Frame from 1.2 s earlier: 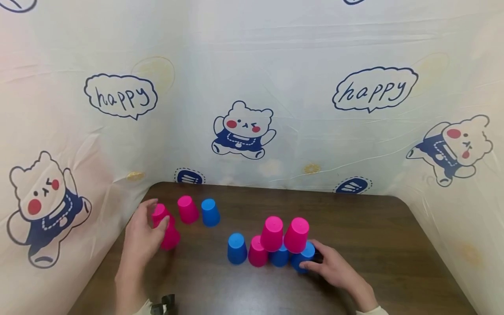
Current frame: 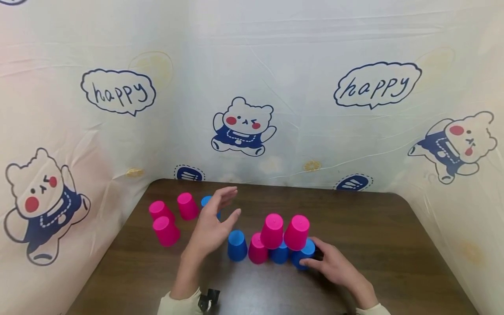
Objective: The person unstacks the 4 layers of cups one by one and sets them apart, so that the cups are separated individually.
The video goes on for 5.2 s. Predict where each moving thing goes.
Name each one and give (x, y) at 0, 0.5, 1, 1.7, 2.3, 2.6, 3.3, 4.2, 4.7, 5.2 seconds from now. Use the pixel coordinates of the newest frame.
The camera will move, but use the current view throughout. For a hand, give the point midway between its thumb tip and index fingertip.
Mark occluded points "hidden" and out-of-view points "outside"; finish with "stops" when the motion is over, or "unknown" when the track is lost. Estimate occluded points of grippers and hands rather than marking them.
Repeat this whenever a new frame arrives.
pink plastic cup: (272, 231) (272, 231) (272, 231) (272, 230) (271, 231) (268, 228) (246, 221) (205, 212) (193, 212) (191, 218)
left hand: (232, 201) (253, 208) (266, 219) (272, 226) (271, 226) (267, 224) (241, 215) (199, 207) (186, 206) (184, 211)

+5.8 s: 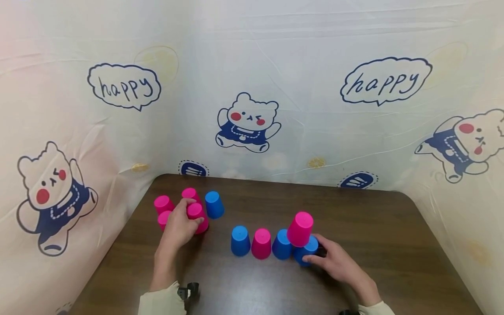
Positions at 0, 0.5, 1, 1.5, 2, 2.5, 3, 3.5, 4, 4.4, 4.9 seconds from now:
left hand: (190, 212) (191, 214) (192, 215) (191, 215) (191, 210) (195, 198) (211, 198) (226, 201) (252, 208) (279, 216) (300, 223)

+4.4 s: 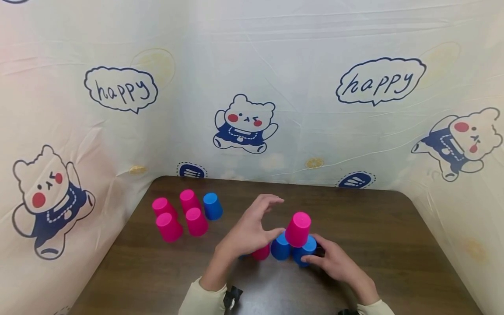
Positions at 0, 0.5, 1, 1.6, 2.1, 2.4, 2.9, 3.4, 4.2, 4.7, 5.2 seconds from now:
pink plastic cup: (298, 229) (298, 229) (299, 229) (294, 229) (288, 232) (282, 235) (264, 234) (227, 215) (203, 211) (215, 215) (221, 218)
left hand: (277, 217) (297, 223) (299, 226) (294, 225) (288, 227) (282, 230) (261, 227) (220, 207) (194, 204) (207, 209) (214, 213)

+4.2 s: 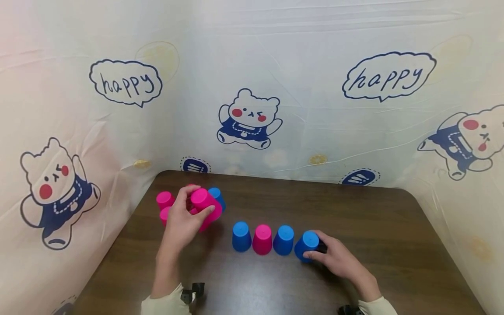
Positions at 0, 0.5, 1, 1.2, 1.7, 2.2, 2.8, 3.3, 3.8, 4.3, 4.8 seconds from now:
pink plastic cup: (206, 206) (219, 210) (225, 213) stops
left hand: (198, 199) (211, 204) (217, 208) (217, 210) (217, 213) (217, 211) (221, 203) (235, 209) (247, 227) (245, 235) (243, 236)

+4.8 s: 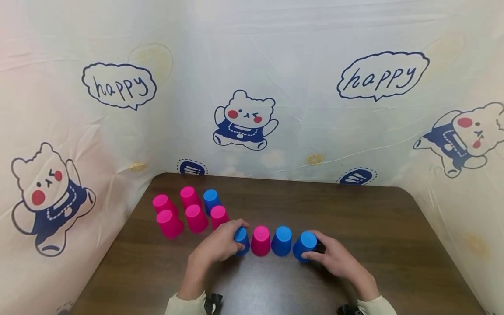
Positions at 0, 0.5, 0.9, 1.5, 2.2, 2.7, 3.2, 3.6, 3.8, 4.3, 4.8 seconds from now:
blue plastic cup: (241, 241) (238, 241) (236, 242) (217, 247) (187, 254) (178, 252) (175, 251) (176, 250) (176, 251) (173, 250) (171, 249)
left hand: (240, 238) (236, 239) (234, 239) (214, 245) (183, 249) (173, 247) (171, 245) (171, 244) (171, 244) (168, 239) (203, 225)

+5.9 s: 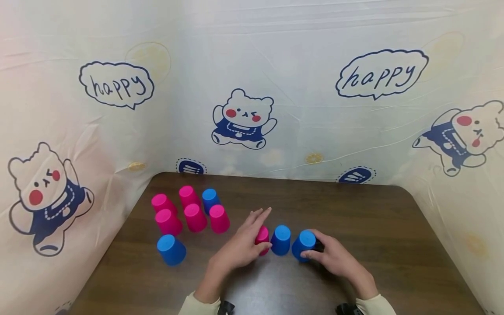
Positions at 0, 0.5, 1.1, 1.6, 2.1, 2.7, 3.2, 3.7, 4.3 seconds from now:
pink plastic cup: (262, 240) (262, 240) (261, 239) (259, 241) (253, 237) (243, 238) (230, 237) (219, 239) (213, 240)
left hand: (263, 228) (263, 231) (260, 237) (258, 237) (250, 233) (239, 234) (226, 233) (214, 233) (208, 234)

